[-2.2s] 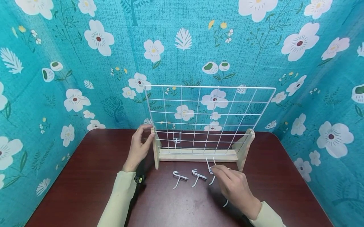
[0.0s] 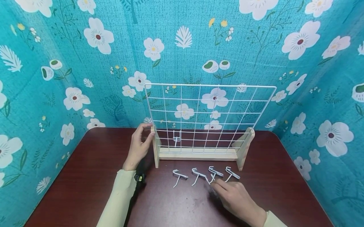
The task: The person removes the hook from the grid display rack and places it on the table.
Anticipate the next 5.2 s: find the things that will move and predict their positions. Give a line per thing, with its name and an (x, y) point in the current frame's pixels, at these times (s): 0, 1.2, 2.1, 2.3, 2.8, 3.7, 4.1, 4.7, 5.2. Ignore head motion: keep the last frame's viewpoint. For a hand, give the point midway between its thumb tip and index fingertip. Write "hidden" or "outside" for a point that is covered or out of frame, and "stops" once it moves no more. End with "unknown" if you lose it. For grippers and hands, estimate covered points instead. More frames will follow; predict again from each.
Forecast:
white metal hook: (210, 183) (209, 185) (208, 187) (207, 187) (206, 190) (206, 192) (206, 193) (205, 197) (205, 197)
right hand: (216, 188) (215, 194) (213, 198) (212, 201) (210, 206) (205, 207) (201, 199) (197, 177) (194, 168)

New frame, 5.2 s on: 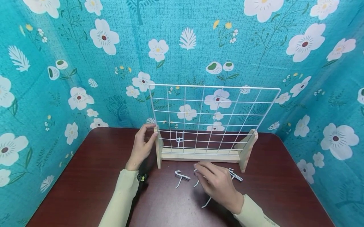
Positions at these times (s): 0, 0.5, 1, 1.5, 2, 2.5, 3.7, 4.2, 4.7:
right hand: (197, 169) (195, 163) (192, 158) (191, 153) (186, 148) (184, 147) (180, 146) stops

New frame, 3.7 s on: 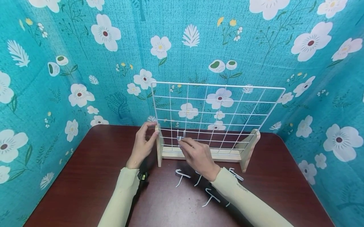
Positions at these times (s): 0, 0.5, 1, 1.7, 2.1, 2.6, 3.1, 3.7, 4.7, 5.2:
white metal hook: (181, 137) (181, 137) (181, 137) (181, 138) (179, 136) (179, 135) (181, 142) (185, 158) (187, 173) (188, 178)
right hand: (182, 145) (181, 144) (181, 144) (182, 143) (180, 141) (180, 140) (182, 146) (188, 163) (190, 179) (192, 186)

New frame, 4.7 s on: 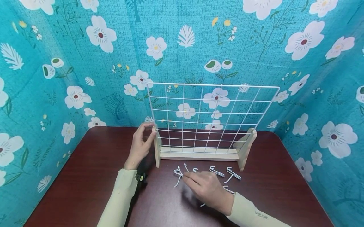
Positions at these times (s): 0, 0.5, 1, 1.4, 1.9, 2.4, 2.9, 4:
white metal hook: (184, 173) (185, 178) (184, 184) (183, 186) (183, 188) (183, 190) (181, 192) (181, 193)
right hand: (187, 178) (189, 185) (190, 193) (190, 196) (189, 199) (189, 203) (188, 206) (187, 206)

